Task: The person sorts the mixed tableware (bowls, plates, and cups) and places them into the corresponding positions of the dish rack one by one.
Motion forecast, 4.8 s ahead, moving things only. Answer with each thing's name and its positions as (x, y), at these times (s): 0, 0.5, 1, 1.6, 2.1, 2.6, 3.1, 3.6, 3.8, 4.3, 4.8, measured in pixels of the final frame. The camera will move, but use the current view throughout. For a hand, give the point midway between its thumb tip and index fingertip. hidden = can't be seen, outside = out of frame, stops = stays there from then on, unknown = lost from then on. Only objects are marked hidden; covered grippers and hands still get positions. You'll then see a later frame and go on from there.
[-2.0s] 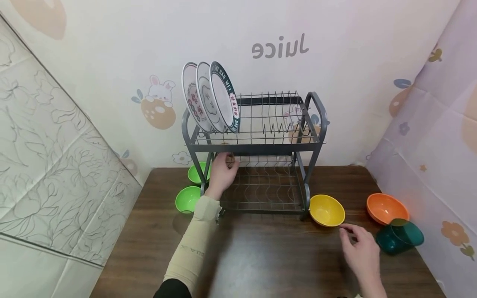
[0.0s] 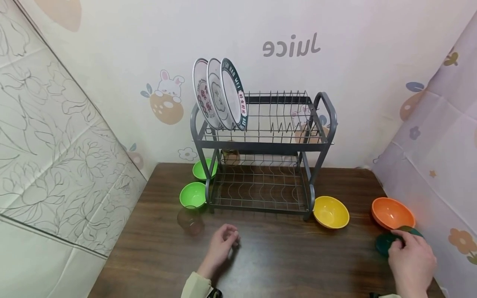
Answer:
teal translucent cup: (396, 241) (383, 242) (363, 239) (322, 232) (289, 234) (272, 237) (269, 237) (266, 235) (265, 233) (259, 216) (253, 200)
left hand: (245, 234) (237, 229) (236, 229) (267, 243) (272, 240) (277, 241) (272, 238) (266, 229) (265, 225) (263, 208) (258, 191)
right hand: (411, 239) (404, 239) (381, 234) (338, 229) (304, 232) (287, 236) (293, 236) (292, 245) (292, 247) (293, 243) (314, 236)

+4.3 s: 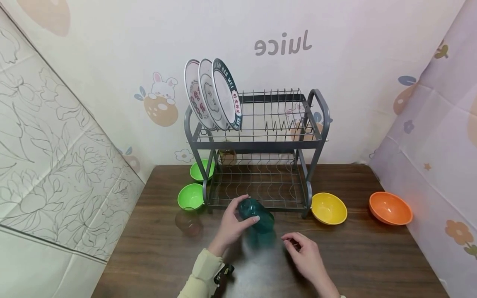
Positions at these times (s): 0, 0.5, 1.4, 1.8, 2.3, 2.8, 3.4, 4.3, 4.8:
teal translucent cup: (256, 215) (249, 200) (248, 174) (249, 165) (252, 159) (254, 157) (255, 156) (256, 153) (255, 152)
left hand: (260, 207) (255, 191) (256, 165) (258, 156) (261, 149) (264, 148) (265, 149) (265, 145) (263, 144)
right hand: (291, 241) (312, 233) (326, 231) (304, 237) (284, 248) (274, 253) (304, 242) (335, 235) (319, 237)

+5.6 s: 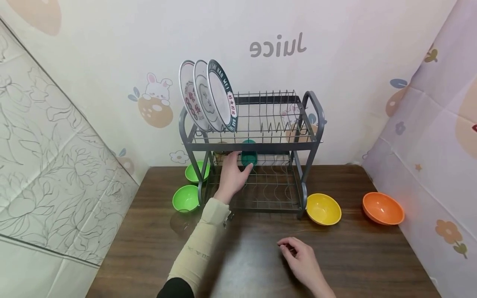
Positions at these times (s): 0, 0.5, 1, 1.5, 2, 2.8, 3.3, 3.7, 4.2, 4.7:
pinkish-brown translucent cup: (183, 223) (183, 223) (183, 223) (184, 222) (186, 220) (189, 220) (199, 220) (210, 224) (230, 228) (242, 234)
left hand: (254, 156) (248, 179) (226, 196) (199, 203) (197, 210) (199, 216) (203, 212) (212, 215) (231, 220) (244, 227)
right hand: (288, 247) (293, 244) (302, 239) (321, 233) (333, 231) (330, 231) (326, 232) (321, 234) (296, 239) (291, 239)

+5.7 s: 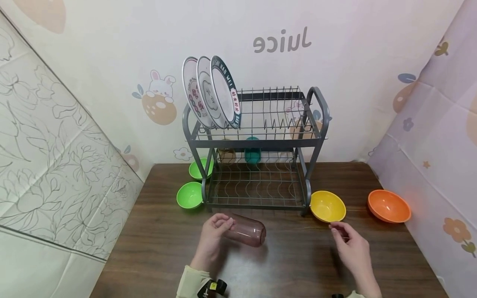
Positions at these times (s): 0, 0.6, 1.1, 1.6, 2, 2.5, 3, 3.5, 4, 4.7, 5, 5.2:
pinkish-brown translucent cup: (245, 231) (259, 235) (266, 233) (267, 230) (270, 229) (274, 223) (284, 199) (287, 173) (284, 160) (283, 154) stops
left hand: (238, 222) (246, 226) (253, 225) (256, 225) (261, 226) (254, 226) (235, 224) stops
right hand: (340, 226) (321, 229) (288, 235) (277, 235) (277, 233) (283, 225) (293, 201) (296, 173) (292, 161) (291, 156) stops

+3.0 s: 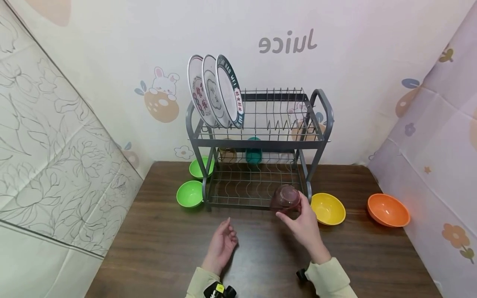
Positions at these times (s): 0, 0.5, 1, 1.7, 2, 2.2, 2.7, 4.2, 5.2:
pinkish-brown translucent cup: (285, 200) (289, 174) (285, 161) (284, 155) stops
left hand: (236, 224) (233, 227) (234, 228) (237, 230) (237, 229) (236, 227) (237, 227) (210, 218) (203, 213)
right hand: (294, 202) (297, 174) (293, 162) (292, 157) (292, 155) (292, 153) (293, 154) (305, 201) (329, 220)

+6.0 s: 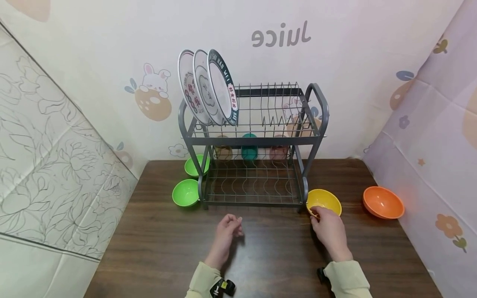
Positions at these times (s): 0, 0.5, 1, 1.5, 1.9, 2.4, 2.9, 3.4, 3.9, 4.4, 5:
yellow plastic bowl: (324, 204) (330, 213) (311, 226) (281, 228) (265, 231) (261, 235) (258, 238) (259, 224) (267, 203) (272, 181) (276, 177)
left hand: (246, 222) (246, 222) (224, 215) (210, 211) (230, 211) (259, 232) (266, 241) (270, 232) (275, 216) (282, 195) (288, 191)
right hand: (319, 215) (324, 217) (316, 227) (288, 235) (275, 239) (272, 243) (272, 244) (279, 236) (301, 226) (336, 221) (354, 223)

